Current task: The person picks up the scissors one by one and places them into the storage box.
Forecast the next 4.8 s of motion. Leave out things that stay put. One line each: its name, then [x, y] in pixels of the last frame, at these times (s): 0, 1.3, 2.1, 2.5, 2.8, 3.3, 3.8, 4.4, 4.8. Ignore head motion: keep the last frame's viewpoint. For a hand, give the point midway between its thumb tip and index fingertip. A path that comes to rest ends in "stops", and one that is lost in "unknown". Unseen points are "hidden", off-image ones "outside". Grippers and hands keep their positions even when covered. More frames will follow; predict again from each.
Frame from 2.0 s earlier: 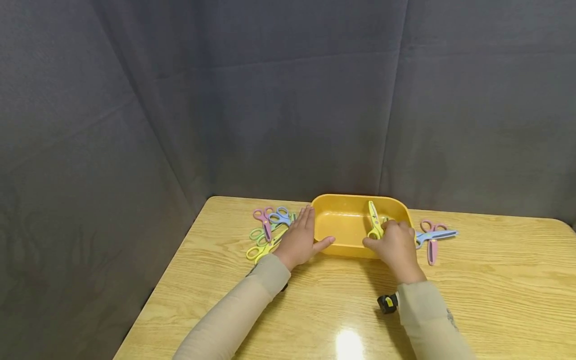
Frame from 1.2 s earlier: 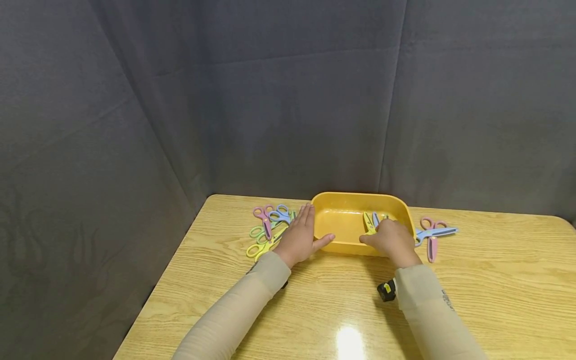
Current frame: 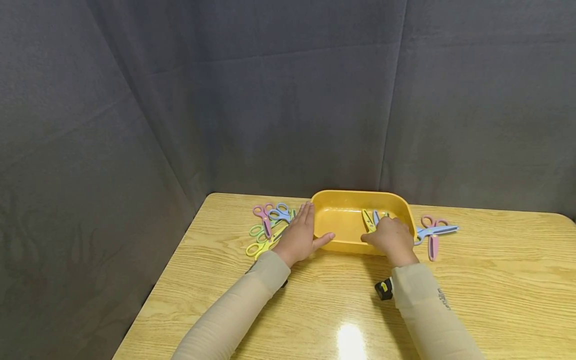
right hand: [366, 237] [365, 231] [367, 222] [371, 220] [378, 217] [403, 213] [416, 217] [408, 224] [404, 230]

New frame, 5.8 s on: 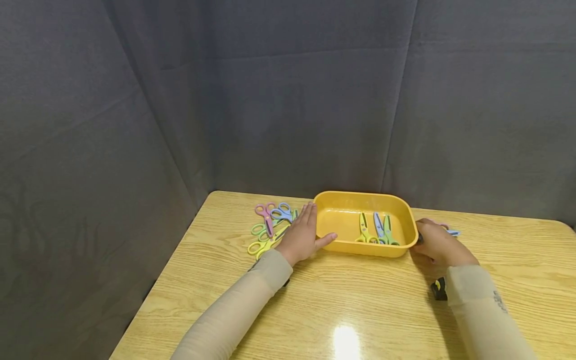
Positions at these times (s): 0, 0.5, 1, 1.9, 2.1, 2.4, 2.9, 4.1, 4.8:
blue scissors: [436, 235] [437, 235] [439, 238] [438, 239] [439, 239] [441, 237] [449, 234] [426, 217] [396, 216]
right hand: [402, 239] [401, 237] [402, 243] [404, 245] [404, 243] [406, 242] [414, 235] [397, 222] [372, 221]

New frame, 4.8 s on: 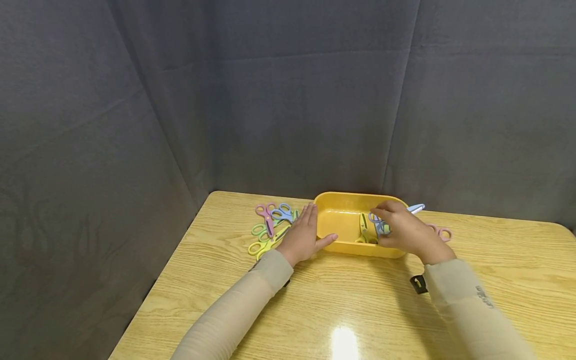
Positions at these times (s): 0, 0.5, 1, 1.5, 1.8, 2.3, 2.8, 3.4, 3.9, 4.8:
blue scissors: [396, 217] [382, 220] [371, 224] stops
right hand: [372, 221] [361, 222] [354, 223] [353, 226] [352, 227] [350, 228] [350, 229] [350, 229] [350, 228] [360, 220]

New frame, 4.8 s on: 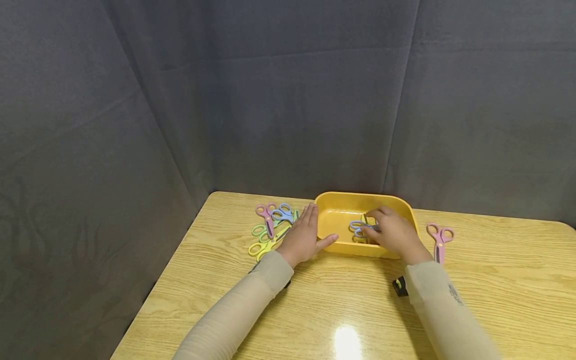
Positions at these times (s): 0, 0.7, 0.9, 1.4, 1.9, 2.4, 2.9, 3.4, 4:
right hand: [361, 220] [376, 222] [384, 221] [409, 219] [423, 223] [427, 236] [430, 246] stops

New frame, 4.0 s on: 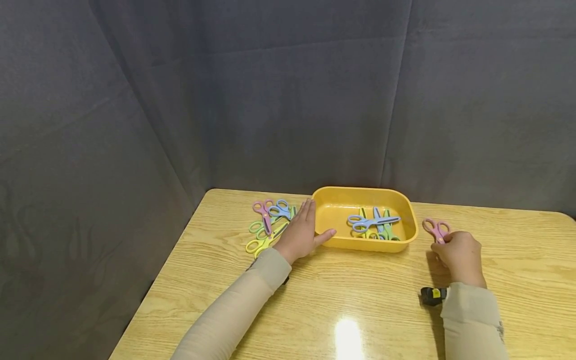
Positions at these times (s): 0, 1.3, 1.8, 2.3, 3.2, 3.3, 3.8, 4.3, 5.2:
pink scissors: [439, 238] [442, 223] [439, 213] [427, 206] [402, 203] [399, 204] [388, 204] [380, 208] [376, 214]
right hand: [430, 241] [432, 226] [432, 220] [422, 213] [401, 212] [398, 213] [389, 213] [382, 216] [379, 221]

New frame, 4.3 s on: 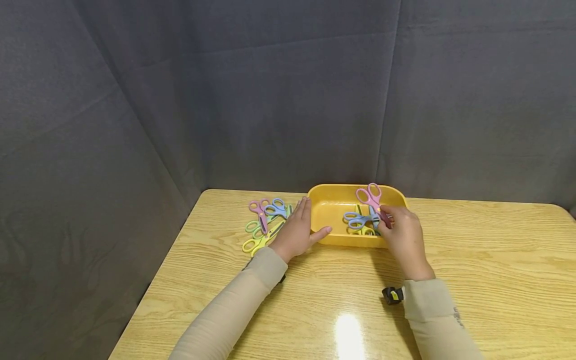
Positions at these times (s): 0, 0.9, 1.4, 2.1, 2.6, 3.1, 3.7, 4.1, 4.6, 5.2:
pink scissors: [375, 204] [372, 211] [370, 217] [368, 215] [364, 212] stops

